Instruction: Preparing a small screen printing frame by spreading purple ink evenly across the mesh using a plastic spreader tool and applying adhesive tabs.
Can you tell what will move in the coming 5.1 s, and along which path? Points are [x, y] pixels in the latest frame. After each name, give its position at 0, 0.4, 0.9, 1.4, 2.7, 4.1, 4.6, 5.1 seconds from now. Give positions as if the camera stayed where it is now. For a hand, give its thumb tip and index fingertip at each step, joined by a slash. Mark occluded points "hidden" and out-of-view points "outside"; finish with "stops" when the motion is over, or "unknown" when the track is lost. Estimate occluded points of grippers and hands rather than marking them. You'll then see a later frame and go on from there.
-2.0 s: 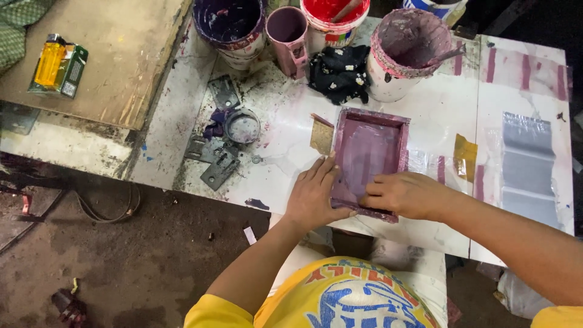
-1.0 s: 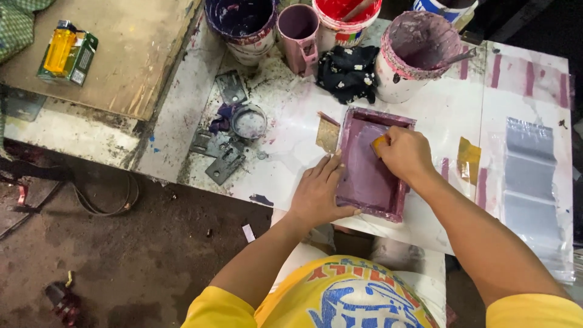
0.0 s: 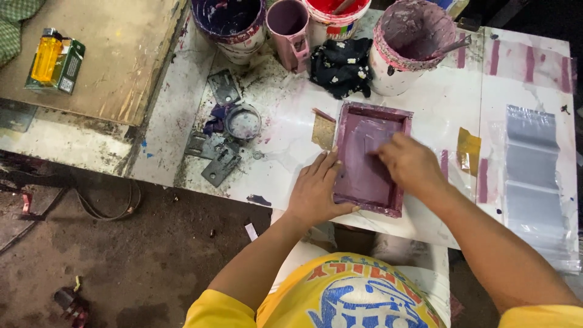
small yellow plastic spreader: [374, 152] [368, 140] [375, 137] [365, 180] [363, 136] [366, 169] [366, 149] [380, 130]
right hand: [380, 153]/[383, 154] [370, 143]/[370, 142] [380, 137]/[384, 136] [367, 189]/[369, 189] [362, 138]/[367, 138] [368, 181]/[370, 181] [368, 152]/[370, 153] [381, 131]/[386, 132]

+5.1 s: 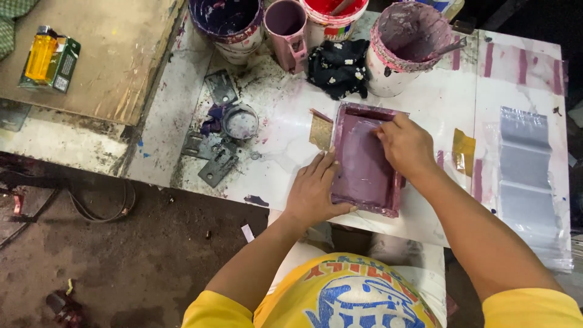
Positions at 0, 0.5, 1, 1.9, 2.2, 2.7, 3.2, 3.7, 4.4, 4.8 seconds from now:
small yellow plastic spreader: [377, 131] [363, 179] [365, 150] [352, 178] [367, 190] [368, 142] [367, 133] [362, 179] [370, 161] [374, 144]
right hand: [378, 132]/[384, 132] [365, 188]/[365, 187] [365, 155]/[368, 154] [353, 185]/[357, 185] [370, 190]/[371, 190] [367, 147]/[369, 145] [373, 136]/[375, 133] [367, 185]/[370, 185] [371, 169]/[371, 167] [379, 145]/[384, 147]

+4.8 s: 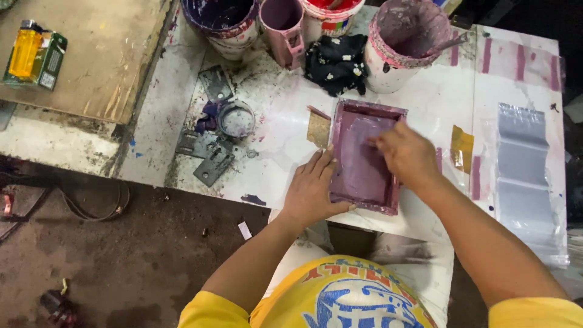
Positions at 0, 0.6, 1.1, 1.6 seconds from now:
small yellow plastic spreader: [373, 141] [361, 177] [363, 132] [368, 175]
right hand: [378, 142]/[383, 144] [364, 185]/[365, 184] [362, 134]/[367, 135] [373, 177]/[367, 177]

